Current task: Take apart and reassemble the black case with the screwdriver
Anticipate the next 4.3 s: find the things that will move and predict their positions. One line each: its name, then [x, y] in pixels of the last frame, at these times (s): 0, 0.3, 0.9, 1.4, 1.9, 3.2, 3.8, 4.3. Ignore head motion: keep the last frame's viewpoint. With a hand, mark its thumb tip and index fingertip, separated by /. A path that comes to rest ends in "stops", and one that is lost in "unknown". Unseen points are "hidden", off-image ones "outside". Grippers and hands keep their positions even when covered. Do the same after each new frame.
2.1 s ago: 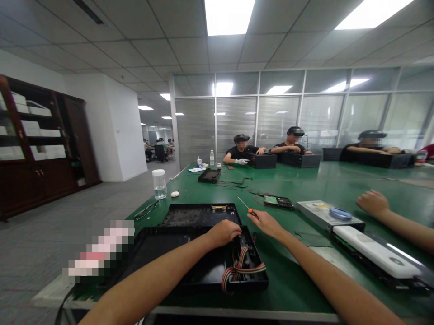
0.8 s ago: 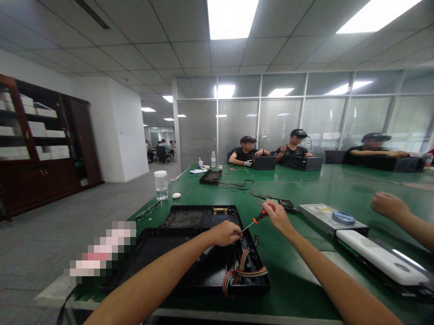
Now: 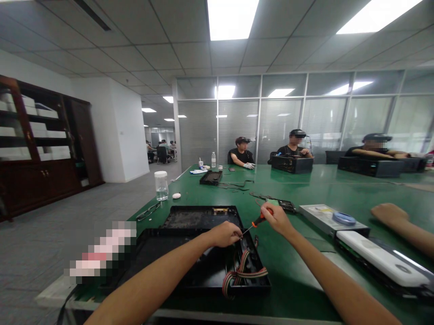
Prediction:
orange and black screwdriver: [255, 223] [255, 223] [246, 221] [238, 220] stops
right hand: [263, 209]/[263, 216] [262, 210]/[263, 216] [246, 209]/[247, 211] [234, 204]/[239, 205] [239, 207]/[246, 206] [237, 208]/[243, 209] stops

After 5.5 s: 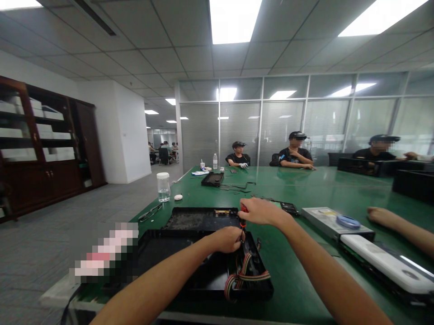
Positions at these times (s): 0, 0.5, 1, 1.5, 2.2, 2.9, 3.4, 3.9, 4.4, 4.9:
orange and black screwdriver: [243, 223] [242, 223] [243, 222] [245, 222] [245, 224] [244, 222] [243, 224] [266, 207] [278, 210] [261, 315]
left hand: [239, 244]/[244, 242] [239, 244]/[244, 243] [239, 244]/[244, 243] [239, 244]/[243, 243] [239, 244]/[244, 243] [239, 244]/[243, 243] [239, 244]/[243, 243] [242, 241]/[245, 242] [218, 240]/[218, 239] [213, 227]/[212, 221]
right hand: [241, 213]/[245, 213] [237, 213]/[246, 213] [237, 211]/[243, 209] [241, 209]/[249, 210] [240, 210]/[249, 211] [240, 213]/[247, 212] [243, 211]/[247, 213] [279, 208]/[274, 212] [267, 210]/[270, 216] [264, 307]/[264, 300]

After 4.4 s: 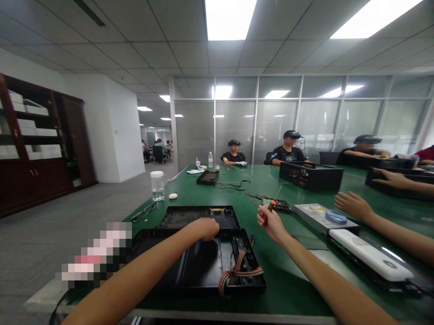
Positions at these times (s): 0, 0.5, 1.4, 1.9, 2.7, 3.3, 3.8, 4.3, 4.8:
orange and black screwdriver: [270, 208] [252, 309] [249, 267] [251, 246] [253, 223] [253, 221] [249, 211] [254, 219] [254, 220]
black case half with ribbon cables: [191, 260] [189, 264] [183, 255] [194, 216] stops
black case half with gold connector: [199, 217] [198, 219] [196, 213] [194, 256] [190, 255] stops
left hand: [211, 238]/[211, 237] [206, 226]/[206, 220] [200, 229]/[201, 224] [195, 289]/[197, 286] [232, 242]/[234, 239] [235, 234]/[235, 236] [234, 239]/[236, 241] [234, 237]/[238, 234] [235, 237]/[238, 235]
right hand: [260, 207]/[262, 214] [255, 301]/[255, 295] [258, 264]/[255, 261] [249, 232]/[239, 222] [253, 225]/[251, 226] [253, 224]/[253, 226] [255, 217]/[255, 213] [260, 208]/[260, 211] [259, 209]/[259, 213]

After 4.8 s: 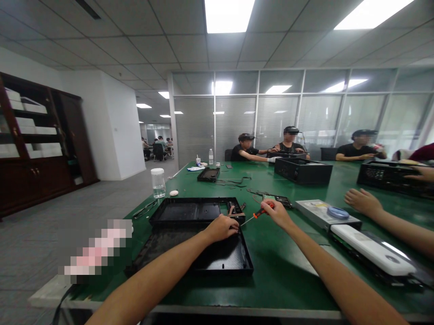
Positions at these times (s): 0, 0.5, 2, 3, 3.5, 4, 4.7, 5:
orange and black screwdriver: [256, 216] [253, 217] [262, 196] [264, 296] [270, 290] [258, 253] [248, 221] [247, 225]
black case half with ribbon cables: [197, 212] [197, 212] [197, 212] [197, 213] [199, 209] [191, 230] [191, 241] [189, 249]
black case half with gold connector: [193, 250] [193, 250] [193, 250] [198, 256] [201, 254] [209, 203] [208, 209] [205, 212]
left hand: [237, 233]/[240, 231] [237, 232]/[239, 232] [237, 238]/[241, 234] [202, 227]/[199, 223] [202, 222]/[200, 219] [192, 255]/[187, 250] [204, 223]/[208, 215] [203, 231]/[211, 219]
right hand: [261, 204]/[261, 208] [256, 207]/[258, 213] [272, 198]/[272, 206] [264, 288]/[265, 288] [263, 281]/[268, 284] [250, 224]/[242, 214] [245, 223]/[242, 219] [243, 227]/[242, 225]

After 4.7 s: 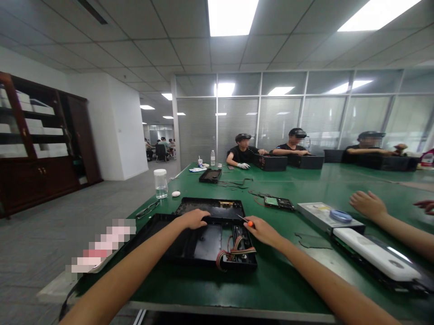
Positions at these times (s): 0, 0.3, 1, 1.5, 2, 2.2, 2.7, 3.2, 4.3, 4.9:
orange and black screwdriver: [250, 223] [248, 227] [253, 218] [259, 215] [255, 207] [257, 208] [253, 219] [252, 220] [236, 213] [234, 214]
left hand: [206, 224]/[211, 216] [205, 232]/[213, 220] [230, 226]/[232, 226] [236, 231]/[239, 232] [233, 232]/[236, 234] [234, 232]/[238, 232] [235, 233]/[239, 233] [235, 233]/[239, 233] [232, 234]/[235, 233] [231, 234]/[234, 234]
right hand: [247, 225]/[244, 221] [245, 228]/[243, 227] [248, 219]/[251, 225] [254, 215]/[258, 225] [257, 216]/[257, 210] [266, 203]/[263, 206] [261, 209]/[261, 214] [259, 212]/[260, 215] [231, 201]/[237, 200] [232, 202]/[237, 203]

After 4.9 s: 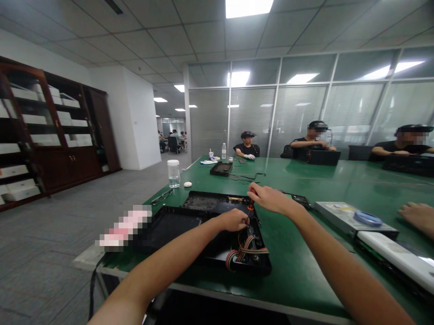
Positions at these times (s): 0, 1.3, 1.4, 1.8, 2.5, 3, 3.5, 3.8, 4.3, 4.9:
orange and black screwdriver: [250, 207] [282, 194] [288, 204] [272, 289] [264, 241] [274, 220] [264, 221] [268, 218] [271, 216] [272, 207]
black case half with ribbon cables: [202, 238] [202, 238] [202, 238] [203, 235] [209, 220] [210, 203] stops
black case half with gold connector: [217, 203] [217, 203] [217, 203] [220, 203] [223, 193] [210, 235] [207, 240] stops
left hand: [245, 227]/[248, 227] [224, 227]/[222, 225] [221, 232]/[217, 227] [227, 208]/[224, 205] [223, 208]/[222, 205] [212, 262]/[214, 262] [225, 256]/[223, 252] [245, 232]/[248, 229] [246, 228]/[248, 230] [248, 228]/[251, 231]
right hand: [248, 194]/[253, 195] [279, 206]/[281, 204] [276, 206]/[280, 208] [270, 277]/[268, 270] [265, 239]/[263, 234] [274, 218]/[267, 208] [259, 222]/[260, 226] [262, 218]/[265, 224] [264, 217]/[267, 223] [268, 212]/[271, 213]

